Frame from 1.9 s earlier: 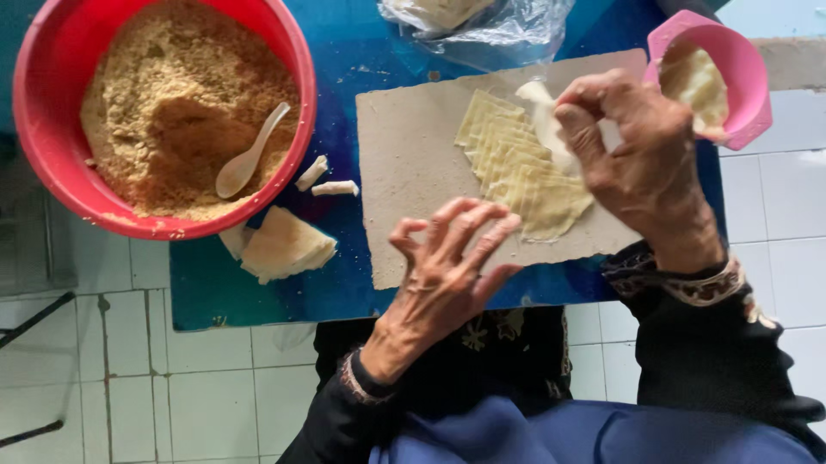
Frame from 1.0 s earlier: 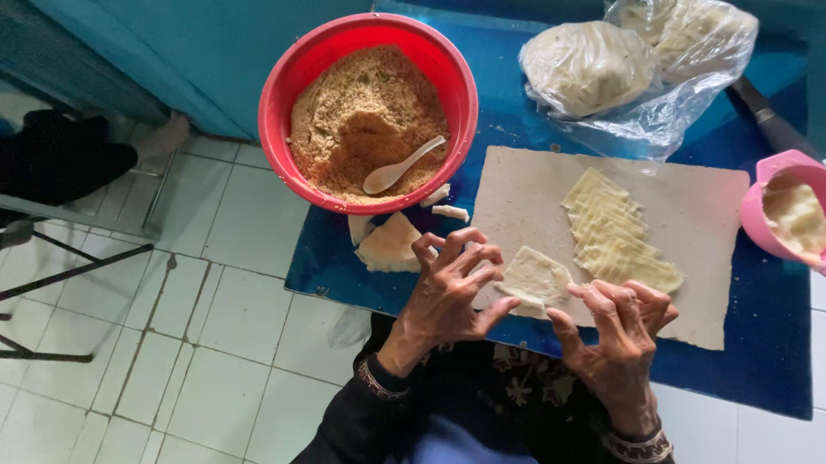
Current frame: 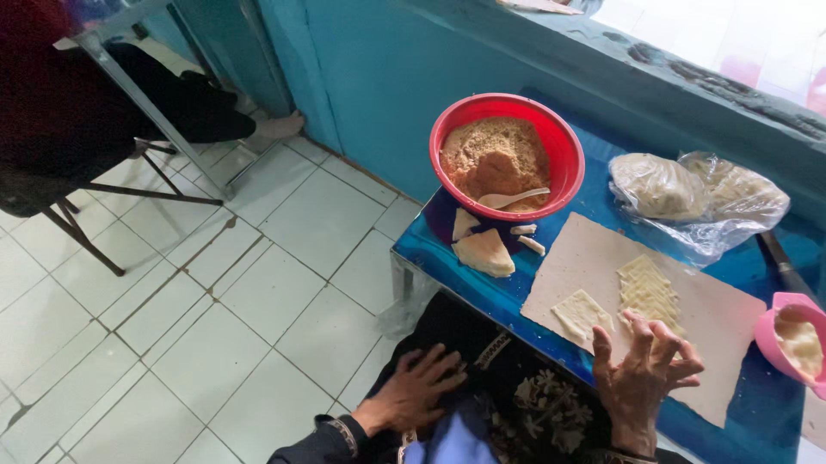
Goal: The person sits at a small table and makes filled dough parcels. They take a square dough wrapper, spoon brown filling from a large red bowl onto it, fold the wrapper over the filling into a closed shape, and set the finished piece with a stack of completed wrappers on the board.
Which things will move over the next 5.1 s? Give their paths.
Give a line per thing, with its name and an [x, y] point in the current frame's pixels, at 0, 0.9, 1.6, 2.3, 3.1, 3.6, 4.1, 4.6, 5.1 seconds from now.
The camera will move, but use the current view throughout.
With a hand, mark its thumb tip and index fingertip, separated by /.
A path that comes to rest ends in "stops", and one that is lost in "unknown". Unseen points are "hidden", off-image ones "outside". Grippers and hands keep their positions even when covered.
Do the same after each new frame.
white plastic spoon: [511, 198] [511, 198] [511, 198] [511, 198] [511, 198] [511, 198] [501, 187] [496, 189] [495, 177]
left hand: [449, 413]/[475, 372] [458, 454]/[471, 418] [465, 425]/[466, 364] [463, 399]/[468, 352] [568, 304]/[575, 286] [569, 300]/[563, 275] [568, 297]/[564, 259] [560, 292]/[555, 254] [545, 291]/[551, 256]
right hand: [595, 327]/[626, 320] [594, 340]/[627, 330] [604, 333]/[631, 329] [611, 330]/[637, 325] [633, 339]/[645, 317] [588, 266]/[590, 254] [545, 172]/[550, 169] [537, 179]/[532, 172] [510, 156]/[510, 162]

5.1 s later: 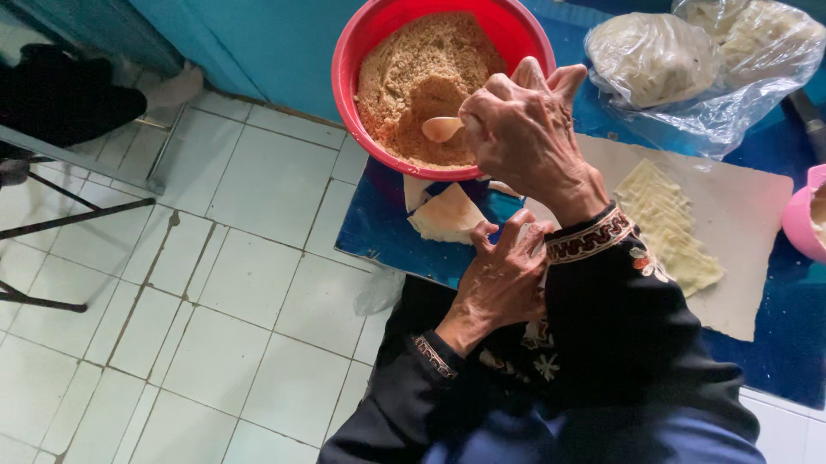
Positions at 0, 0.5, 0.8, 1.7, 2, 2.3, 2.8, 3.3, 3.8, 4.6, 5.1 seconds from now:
white plastic spoon: [452, 126] [470, 128] [494, 129] [619, 262] [617, 264] [613, 265] [612, 266] [625, 269] [614, 264] [480, 146] [480, 146]
left hand: [551, 287]/[551, 239] [559, 278]/[556, 238] [566, 283]/[558, 242] [572, 281]/[579, 248] [575, 280]/[580, 247] [576, 279]/[581, 246] [572, 277]/[577, 244] [569, 275]/[573, 242] [568, 275]/[567, 246] [570, 276]/[567, 264] [591, 272]/[597, 262]
right hand: [468, 118]/[470, 125] [506, 109]/[502, 116] [547, 107]/[536, 110] [685, 270]/[679, 266] [680, 272]/[680, 268] [672, 278]/[673, 272] [672, 284]/[667, 278] [684, 286]/[678, 280] [672, 273]/[667, 268] [625, 236]/[629, 219] [627, 274]/[644, 269]

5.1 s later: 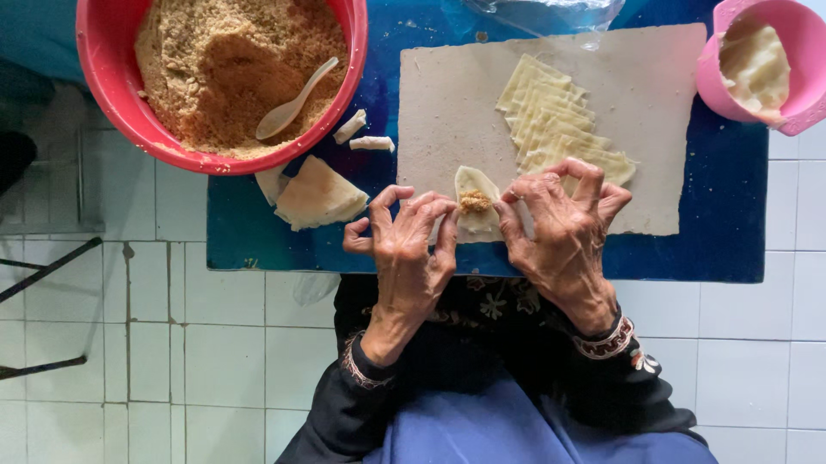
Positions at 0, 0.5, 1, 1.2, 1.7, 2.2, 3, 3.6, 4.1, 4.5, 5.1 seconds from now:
square dough wrapper: [476, 202] [473, 198] [473, 198] [472, 198] [471, 195] [468, 187] [467, 180] stops
left hand: [453, 218]/[452, 207] [459, 205]/[458, 199] [462, 209]/[459, 203] [460, 215]/[462, 208] [445, 211]/[456, 206] [456, 212]/[454, 200] [451, 196]/[459, 186] [452, 196]/[453, 185] [458, 194]/[458, 186] [448, 187]/[448, 181] [455, 184]/[455, 167]
right hand: [497, 208]/[510, 197] [488, 212]/[490, 189] [482, 215]/[490, 204] [480, 213]/[488, 204] [484, 222]/[476, 201] [477, 215]/[472, 191] [481, 192]/[467, 182] [474, 203]/[462, 181] [474, 188]/[472, 174] [470, 189]/[463, 175] [473, 174]/[471, 168]

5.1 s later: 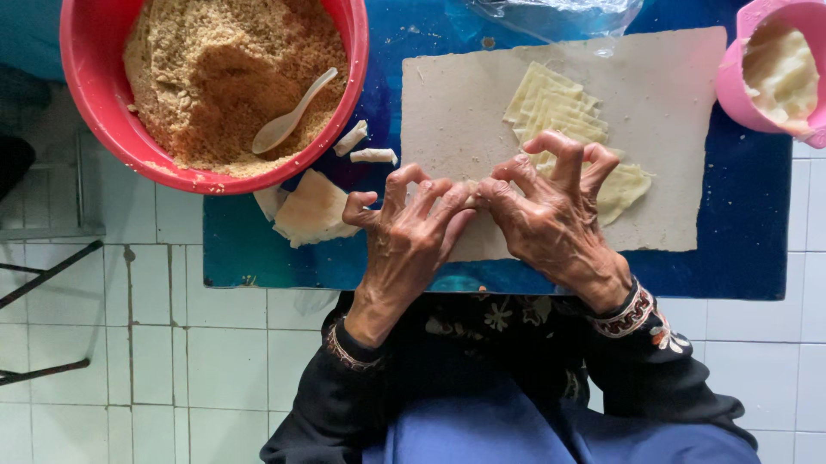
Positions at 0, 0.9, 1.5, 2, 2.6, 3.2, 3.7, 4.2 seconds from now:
square dough wrapper: [474, 195] [469, 180] [458, 146] [369, 139] stops
square dough wrapper: hidden hidden hidden hidden [602, 193] [596, 193] [588, 188] [637, 106]
left hand: [464, 206]/[464, 189] [459, 199]/[450, 166] [368, 186]/[326, 152] [362, 186]/[329, 160] [511, 230]/[527, 207] [553, 219]/[568, 199] stops
right hand: [483, 196]/[481, 190] [481, 196]/[471, 161] [455, 157]/[444, 134] [406, 188]/[391, 158] [601, 223]/[597, 208] [627, 204]/[622, 198] [628, 197]/[631, 179] [671, 91]/[671, 89]

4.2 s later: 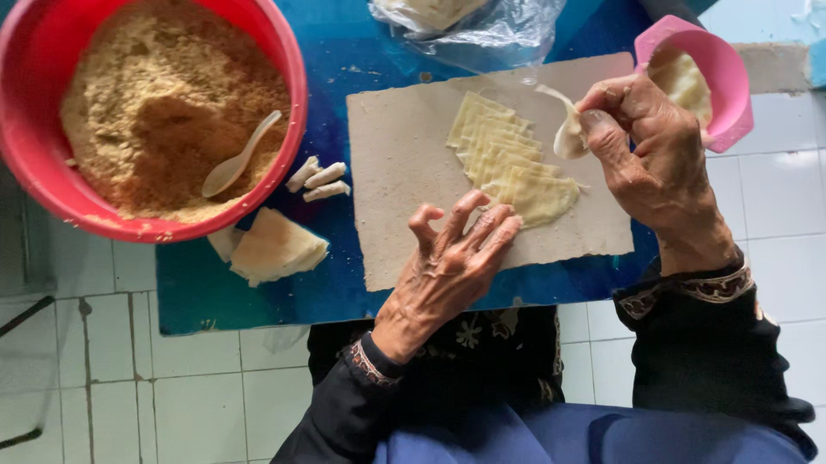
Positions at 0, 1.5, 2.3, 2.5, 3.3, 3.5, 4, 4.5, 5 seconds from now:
white plastic spoon: [243, 157] [238, 142] [222, 149] [258, 131] [452, 234] [456, 238] [463, 242] [398, 143] [261, 158]
square dough wrapper: [569, 128] [440, 238] stops
left hand: [503, 240]/[515, 217] [376, 251]/[361, 225] [378, 270]/[362, 227] [384, 272]/[362, 234] [403, 277]/[381, 240] [403, 277]/[381, 240] [399, 278]/[377, 241] [393, 274]/[374, 242] [382, 276]/[362, 245]
right hand: [590, 115]/[590, 113] [260, 140]/[254, 129] [187, 128]/[203, 138] [238, 112]/[233, 112] [481, 242]/[467, 236] [501, 247]/[473, 245] [495, 262]/[479, 258] [416, 160]/[408, 157] [417, 211]/[406, 200]

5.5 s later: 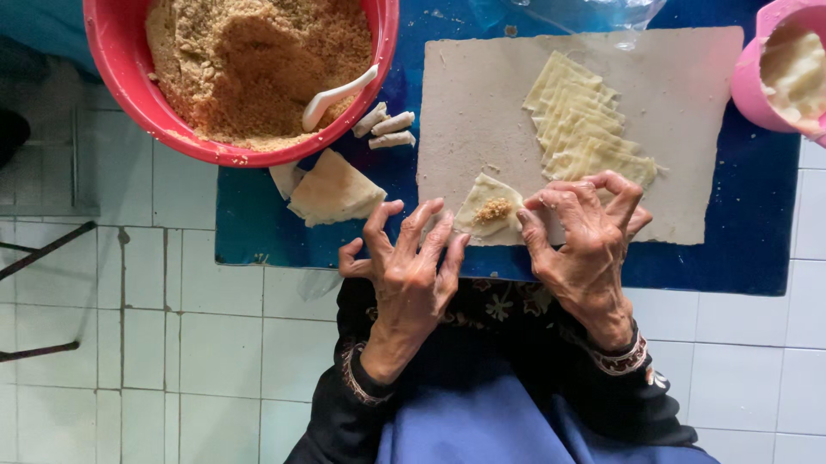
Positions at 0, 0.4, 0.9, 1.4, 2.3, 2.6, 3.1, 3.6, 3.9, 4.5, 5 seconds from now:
square dough wrapper: [490, 210] [487, 210] [486, 209] [482, 211] [486, 206] [487, 205] [488, 207] [489, 200] [491, 196] [489, 191] [485, 187]
left hand: [460, 239]/[446, 223] [469, 232]/[468, 222] [480, 233]/[474, 217] [462, 226]/[459, 218] [491, 222]/[494, 211] [486, 232]/[491, 217] [486, 220]/[493, 211] [484, 219]/[485, 211] [488, 224]/[488, 209] [482, 214]/[487, 203] [480, 213]/[482, 198]
right hand: [522, 214]/[531, 203] [511, 218]/[521, 203] [516, 225]/[520, 199] [512, 223]/[511, 206] [517, 220]/[515, 203] [524, 226]/[505, 208] [519, 220]/[510, 201] [520, 229]/[501, 207] [512, 219]/[499, 202] [510, 212]/[499, 196] [497, 200]/[489, 184]

